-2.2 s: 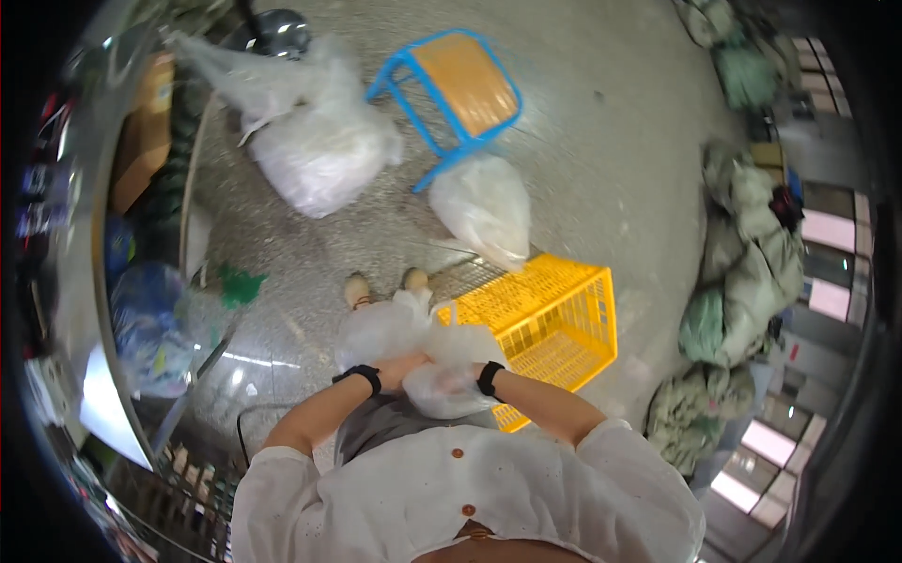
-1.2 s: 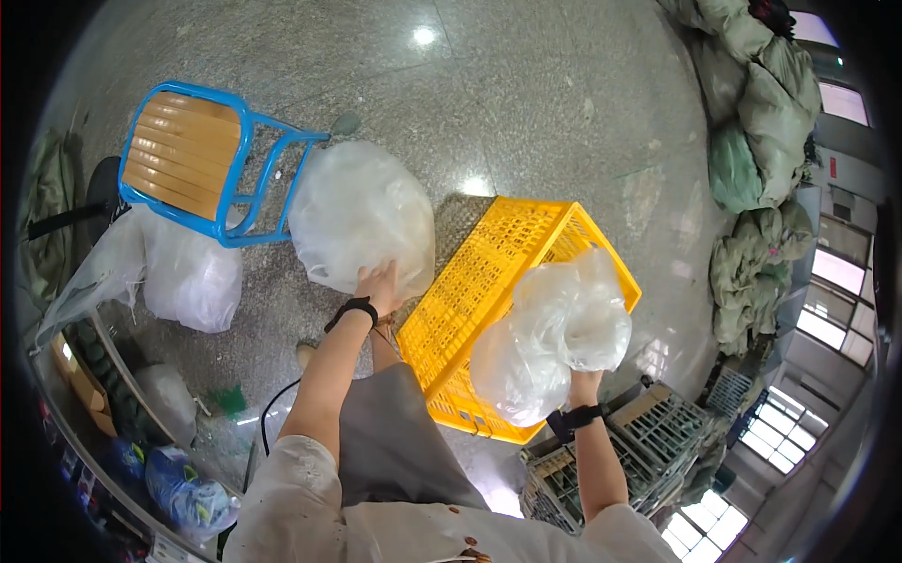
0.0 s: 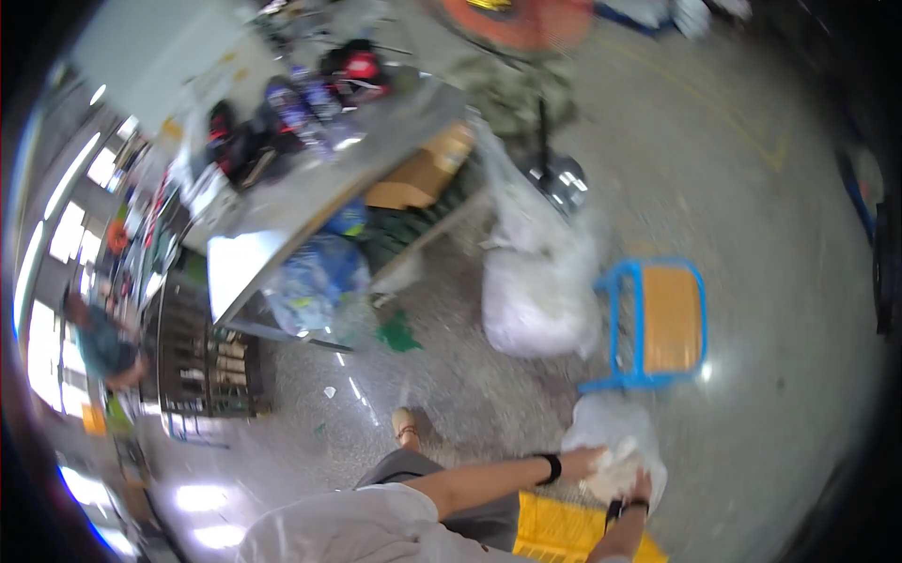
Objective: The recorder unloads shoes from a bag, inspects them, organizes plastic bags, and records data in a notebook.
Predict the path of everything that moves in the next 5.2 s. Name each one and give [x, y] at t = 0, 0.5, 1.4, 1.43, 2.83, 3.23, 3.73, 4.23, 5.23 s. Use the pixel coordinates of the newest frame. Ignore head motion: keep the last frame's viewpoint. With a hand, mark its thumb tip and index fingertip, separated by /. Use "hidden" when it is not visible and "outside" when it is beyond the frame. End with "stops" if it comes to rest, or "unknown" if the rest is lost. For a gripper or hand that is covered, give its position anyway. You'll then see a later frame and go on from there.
large stuffed translucent plastic bag: [616, 448] [528, 433] hidden hidden hidden hidden hidden hidden hidden
white notepad with handwritten numbers: [206, 193] [206, 193] [206, 193] [206, 193] [206, 193] [206, 193] [218, 192] [226, 195] [235, 198]
red pen: hidden hidden [225, 188] [225, 188] [262, 188] [249, 194] [253, 193] [255, 204] [254, 207]
left hand: [596, 473]/[604, 459] [306, 300]/[309, 287] [242, 205]/[230, 197] [243, 201]/[232, 194] [237, 216]/[230, 211] [239, 223]/[237, 219] [243, 224]/[238, 219] [246, 221]/[241, 221] [242, 222]/[233, 229]
right hand: [627, 476]/[640, 469] [526, 348]/[532, 343] unknown

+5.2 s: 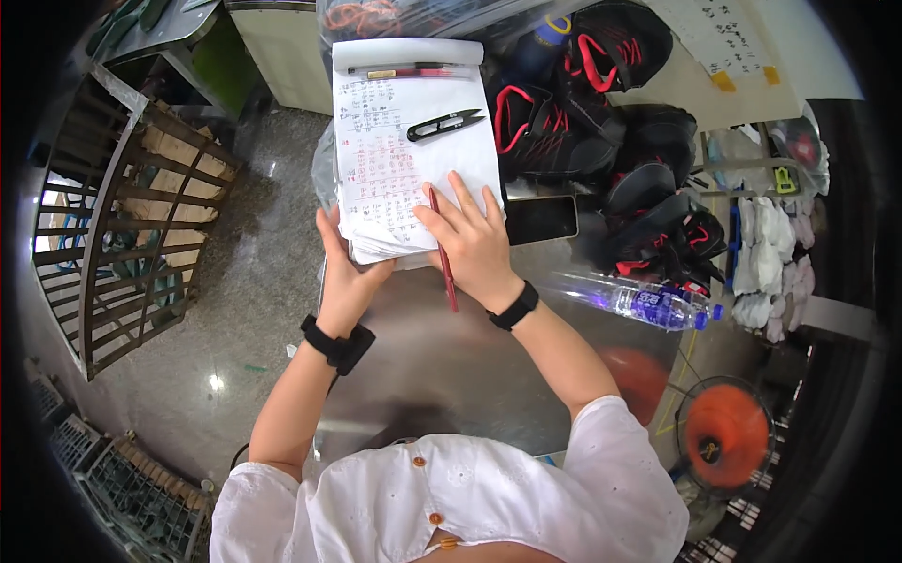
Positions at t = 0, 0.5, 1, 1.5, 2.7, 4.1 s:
red pen: [443, 249] [477, 247] [499, 246] [481, 263] [488, 256] [490, 240]
left hand: [393, 259]/[337, 205] [389, 277]/[403, 256] [383, 288]/[401, 260] [397, 294]/[413, 256] stops
right hand: [428, 240]/[428, 209] [418, 239]/[427, 232] [446, 229]/[449, 237] [429, 243]/[443, 248] [434, 237]/[448, 243] [435, 228]/[448, 237]

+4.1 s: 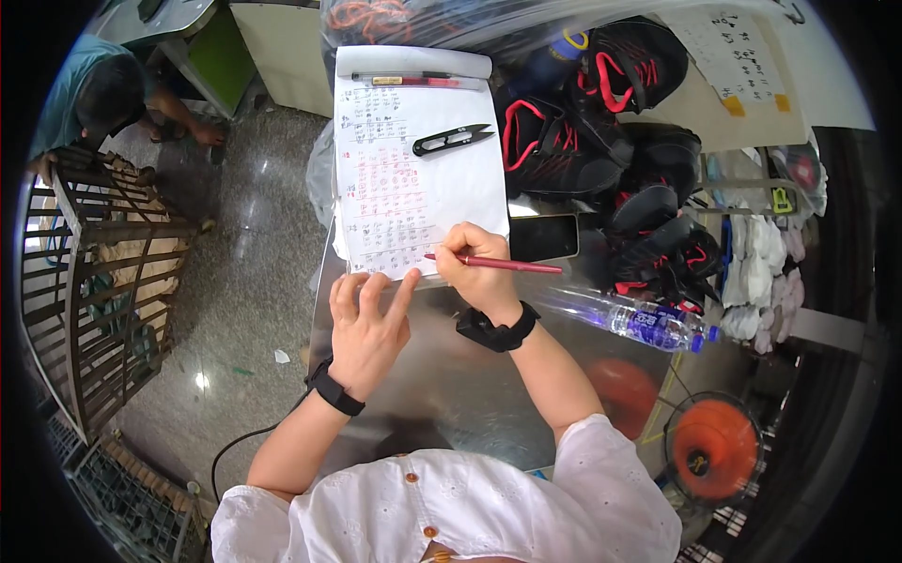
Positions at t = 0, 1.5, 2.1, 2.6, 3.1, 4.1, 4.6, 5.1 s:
red pen: [493, 263] [486, 281] [460, 276] [439, 288] [458, 310] [470, 290] [469, 297] [471, 298]
left hand: [390, 315]/[415, 277] [368, 308]/[387, 279] [375, 309]/[389, 275] [376, 315]/[389, 277] [375, 316]/[396, 278] stops
right hand: [436, 249]/[449, 260] [431, 261]/[442, 269] [421, 250]/[429, 247] [402, 252]/[406, 231] [422, 275]/[419, 264] [418, 271]/[432, 275] stops

